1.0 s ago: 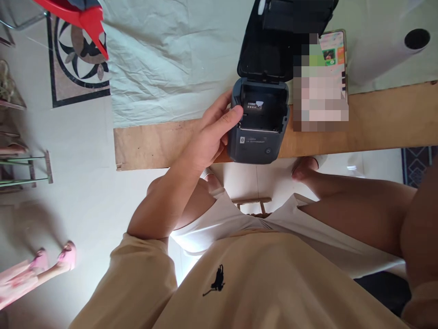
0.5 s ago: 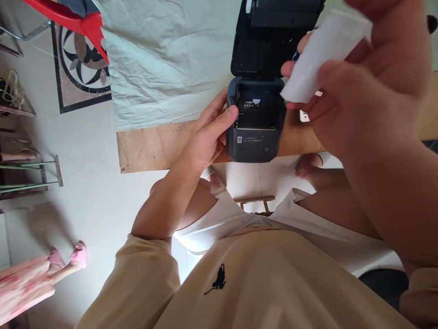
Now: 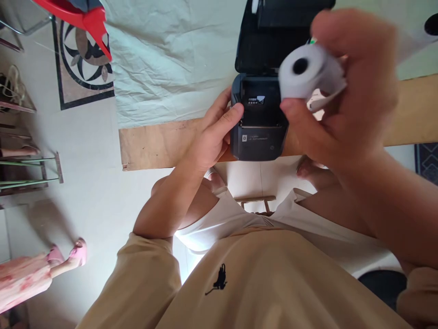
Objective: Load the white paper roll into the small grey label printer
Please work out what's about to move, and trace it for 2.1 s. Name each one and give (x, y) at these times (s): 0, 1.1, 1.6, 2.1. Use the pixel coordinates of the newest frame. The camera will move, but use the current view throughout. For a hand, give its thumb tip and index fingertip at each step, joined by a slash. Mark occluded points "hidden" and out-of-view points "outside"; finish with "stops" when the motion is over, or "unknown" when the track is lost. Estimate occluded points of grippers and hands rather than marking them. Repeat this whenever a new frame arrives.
white paper roll with narrow core: (309, 75) (261, 119) (262, 120) (261, 138)
left hand: (242, 96)/(251, 93) (252, 137)/(245, 93) (255, 134)/(247, 95) (249, 119)/(249, 95)
right hand: (286, 111)/(308, 25) (313, 96)/outside (338, 92)/(357, 8) (269, 125)/(269, 82)

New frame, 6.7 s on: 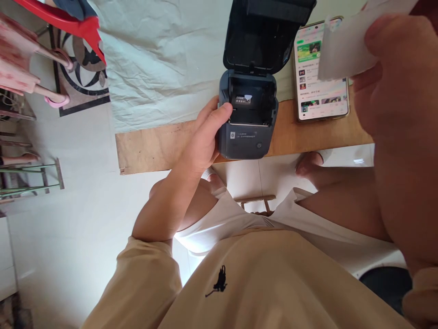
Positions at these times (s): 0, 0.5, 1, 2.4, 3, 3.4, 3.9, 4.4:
white paper roll with wide core: hidden (315, 42) (268, 80) (247, 120) (241, 141) (240, 141) (241, 138) (239, 133)
left hand: (218, 91)/(239, 105) (223, 96)/(238, 107) (223, 97)/(235, 103) (239, 136)/(221, 75) (229, 111)/(231, 97) (213, 102)/(231, 89) (206, 98)/(220, 106) (214, 100)/(221, 105)

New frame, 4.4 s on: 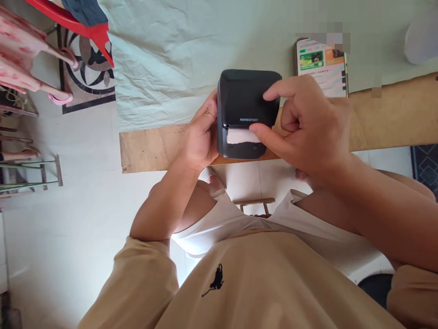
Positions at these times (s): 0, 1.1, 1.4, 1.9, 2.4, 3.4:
small grey label printer: (246, 113) (249, 123) (250, 124) (248, 119) stops
white paper roll with wide core: (242, 136) (253, 122) (256, 123) (403, 43) (389, 56) (403, 33)
left hand: (219, 104)/(225, 109) (224, 93)/(247, 99) (232, 101)/(246, 91) (225, 95)/(238, 93) stops
right hand: (250, 129)/(273, 99) (259, 127)/(264, 110) (261, 128)/(259, 97) (403, 40)/(372, 34) (351, 86)/(381, 48) (365, 77)/(345, 41)

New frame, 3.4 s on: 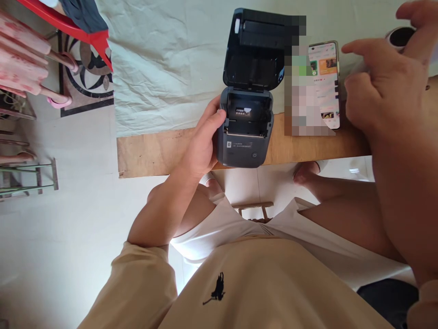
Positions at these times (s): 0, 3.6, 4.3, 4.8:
white paper roll with narrow core: hidden (365, 55) (255, 106) (256, 107)
left hand: (224, 102)/(235, 100) (224, 101)/(237, 101) (236, 116)/(236, 98) (230, 111)/(236, 98)
right hand: (358, 86)/(337, 52) (347, 76)/(317, 38) (256, 115)/(270, 104) (261, 116)/(264, 105)

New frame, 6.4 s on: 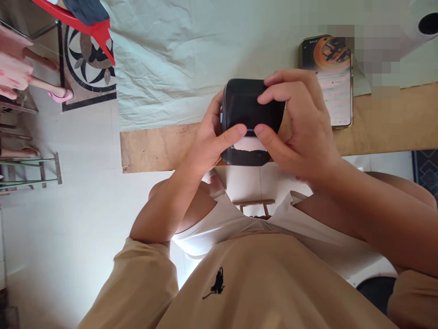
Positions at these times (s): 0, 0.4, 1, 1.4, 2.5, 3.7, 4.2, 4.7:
left hand: (245, 130)/(239, 94) (242, 122)/(243, 104) (236, 116)/(235, 84) (236, 118)/(237, 99) unknown
right hand: (259, 131)/(259, 105) (257, 133)/(258, 88) (251, 131)/(255, 86) (256, 128)/(250, 89) (267, 119)/(278, 83) unknown

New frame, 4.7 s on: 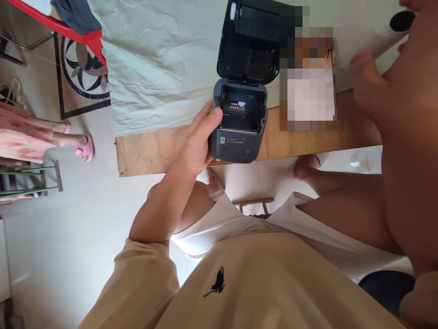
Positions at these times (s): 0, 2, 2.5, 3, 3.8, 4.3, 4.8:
small grey label printer: (238, 121) (238, 120) (231, 124) (236, 122) (232, 120) (233, 117) (229, 116)
white paper roll with wide core: (375, 38) (291, 52) (230, 113) (232, 126) (229, 145) (233, 141) (224, 140)
left hand: (218, 103)/(234, 108) (217, 104)/(233, 105) (214, 111)/(226, 101) (231, 129)/(224, 93) (228, 120)/(225, 104) (201, 97)/(226, 106) (187, 94)/(219, 99)
right hand: (359, 66)/(395, 6) (284, 89)/(295, 28) (238, 105)/(247, 102) (262, 106)/(269, 45) (240, 126)/(242, 100) (253, 123)/(246, 89) (237, 134)/(254, 94)

